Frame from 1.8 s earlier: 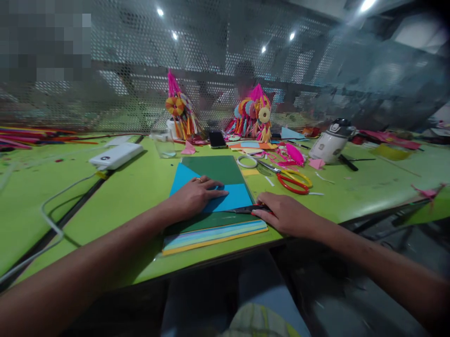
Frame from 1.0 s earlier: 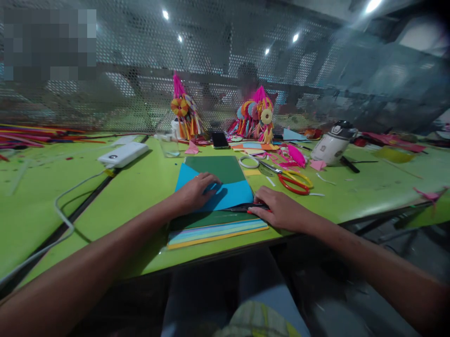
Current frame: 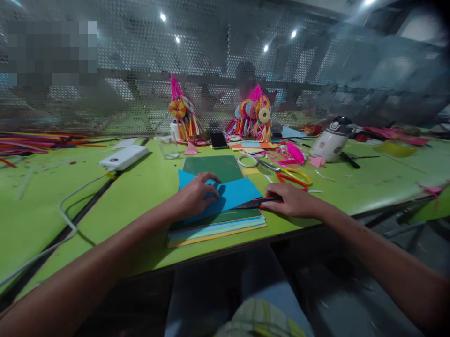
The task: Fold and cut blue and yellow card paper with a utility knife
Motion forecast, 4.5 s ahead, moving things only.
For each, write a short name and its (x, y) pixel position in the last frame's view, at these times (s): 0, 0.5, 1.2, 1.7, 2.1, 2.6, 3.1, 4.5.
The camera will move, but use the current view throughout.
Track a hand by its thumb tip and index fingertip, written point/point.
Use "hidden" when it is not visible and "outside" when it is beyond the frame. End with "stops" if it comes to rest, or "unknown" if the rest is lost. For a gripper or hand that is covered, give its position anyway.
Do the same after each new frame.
large blue card sheet: (221, 196) (219, 196) (219, 196) (217, 197) (216, 198) (213, 198) (212, 197) (216, 199)
black and red utility knife: (257, 203) (253, 204) (247, 208) (241, 209) (237, 211) (233, 213) (229, 214) (225, 225)
right hand: (263, 206)/(270, 203) (258, 205)/(264, 203) (251, 209)/(257, 207) (245, 209)/(251, 207) (240, 210)/(248, 209) (234, 212)/(243, 211) (230, 214)/(239, 213) (234, 224)/(241, 223)

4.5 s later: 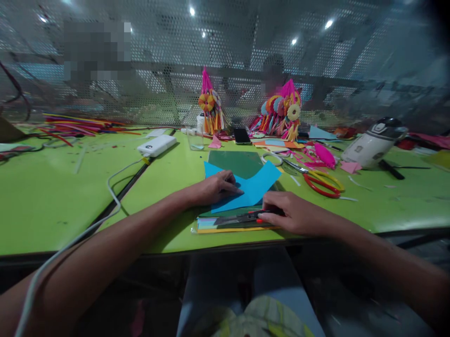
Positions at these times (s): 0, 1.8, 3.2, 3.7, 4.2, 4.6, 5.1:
large blue card sheet: (242, 191) (232, 193) (235, 195) stops
black and red utility knife: (250, 218) (289, 174) stops
blue card strip: hidden (289, 144) (274, 150) (270, 149) (274, 148) stops
left hand: (237, 195)/(245, 194) (233, 162)/(228, 149) (228, 178)/(232, 176) (229, 180)/(232, 178) unknown
right hand: (262, 218)/(269, 218) (299, 138)/(293, 139) (282, 147)/(283, 143) (282, 149)/(276, 150) (286, 150)/(280, 150) (279, 143)/(275, 142) (283, 148)/(279, 147)

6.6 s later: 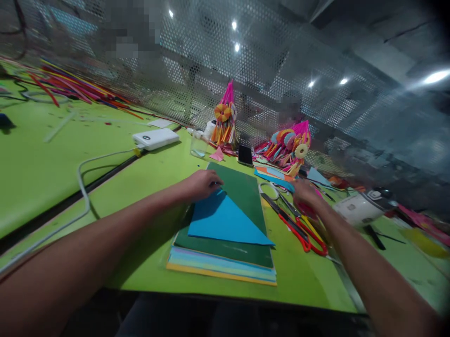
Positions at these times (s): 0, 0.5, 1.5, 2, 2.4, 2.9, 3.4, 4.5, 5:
large blue card sheet: (221, 221) (215, 213) (230, 211) (236, 208) (224, 207) (226, 207) (214, 212) (228, 210) (229, 212)
left hand: (219, 186)/(222, 186) (209, 181)/(209, 170) (226, 177)/(220, 174) (233, 174)/(237, 181) (228, 185)/(225, 186) (229, 188)/(225, 186) (228, 184)/(219, 188) (214, 198)/(217, 193) (187, 192)/(216, 192)
right hand: (294, 191)/(288, 184) (242, 233)/(235, 214) (253, 218)/(250, 200) (260, 217)/(254, 202) (251, 227)/(250, 198) (262, 213)/(256, 212) (264, 215)/(257, 209) (259, 216)/(246, 207) (271, 230)/(249, 218)

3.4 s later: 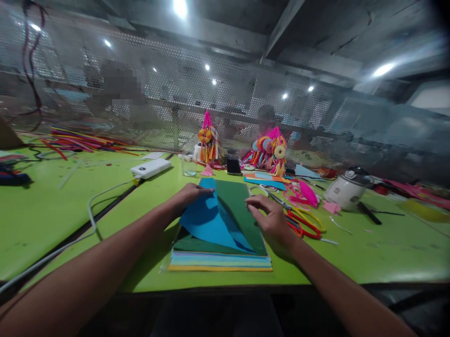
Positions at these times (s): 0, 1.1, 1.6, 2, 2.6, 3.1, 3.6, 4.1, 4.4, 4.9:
large blue card sheet: (210, 220) (222, 215) (223, 216) (231, 218) (226, 197) (223, 203) (222, 206) (221, 204) (222, 203) (228, 203)
left hand: (217, 191)/(212, 198) (207, 206)/(211, 203) (183, 207)/(209, 202) (196, 214)/(209, 212) (208, 201)/(193, 201) (198, 196)/(205, 178) (222, 195)/(214, 195) (221, 191)/(216, 192) (222, 189)/(219, 190) (226, 189)/(222, 190)
right hand: (249, 210)/(243, 206) (251, 215)/(237, 209) (263, 225)/(241, 217) (264, 220)/(243, 214) (251, 197)/(257, 207) (249, 201)/(256, 207) (248, 201)/(255, 207) (251, 199)/(256, 206) (252, 197)/(261, 207) (256, 194)/(258, 201)

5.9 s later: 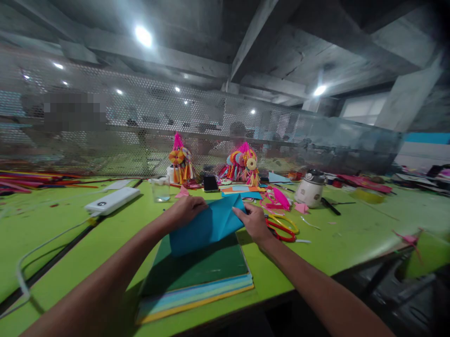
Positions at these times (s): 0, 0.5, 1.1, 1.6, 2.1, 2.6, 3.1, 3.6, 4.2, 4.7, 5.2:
large blue card sheet: (208, 225) (205, 233) (215, 231) (214, 226) (214, 226) (210, 232) (203, 241) (199, 244) stops
left hand: (206, 206)/(204, 212) (208, 211)/(205, 217) (199, 218)/(199, 213) (201, 207)/(198, 213) (199, 208)/(195, 215) (202, 220)/(194, 219) (180, 233)/(188, 215) (211, 273)/(206, 265) (210, 281)/(201, 274) (210, 280)/(200, 276) (199, 274)/(199, 278)
right hand: (234, 208)/(244, 217) (223, 205)/(219, 198) (222, 214)/(220, 219) (224, 210)/(222, 215) (224, 210)/(222, 215) (219, 216)/(217, 220) (205, 227)/(205, 231) (206, 229)/(206, 232) (206, 228)/(205, 232) (208, 224)/(206, 218) (211, 277)/(202, 267)

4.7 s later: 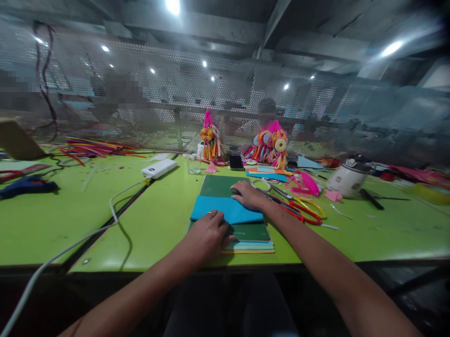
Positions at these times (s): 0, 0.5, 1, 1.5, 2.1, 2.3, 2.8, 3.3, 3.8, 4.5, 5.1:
left hand: (235, 237)/(226, 233) (226, 232)/(225, 234) (230, 234)/(227, 233) (229, 235)/(227, 231) (211, 236)/(209, 233) (204, 235)/(202, 231) (195, 230)/(188, 234) (218, 228)/(220, 216) (234, 220)/(236, 215) (230, 213)/(231, 197) (229, 196)/(221, 201)
right hand: (233, 196)/(231, 191) (236, 236)/(228, 227) (251, 242)/(250, 226) (268, 226)/(268, 226) (231, 248)/(231, 228) (232, 245)/(232, 228) (234, 245)/(232, 228) (232, 245)/(233, 232) (244, 208)/(242, 199) (249, 202)/(249, 202) (249, 195)/(250, 196)

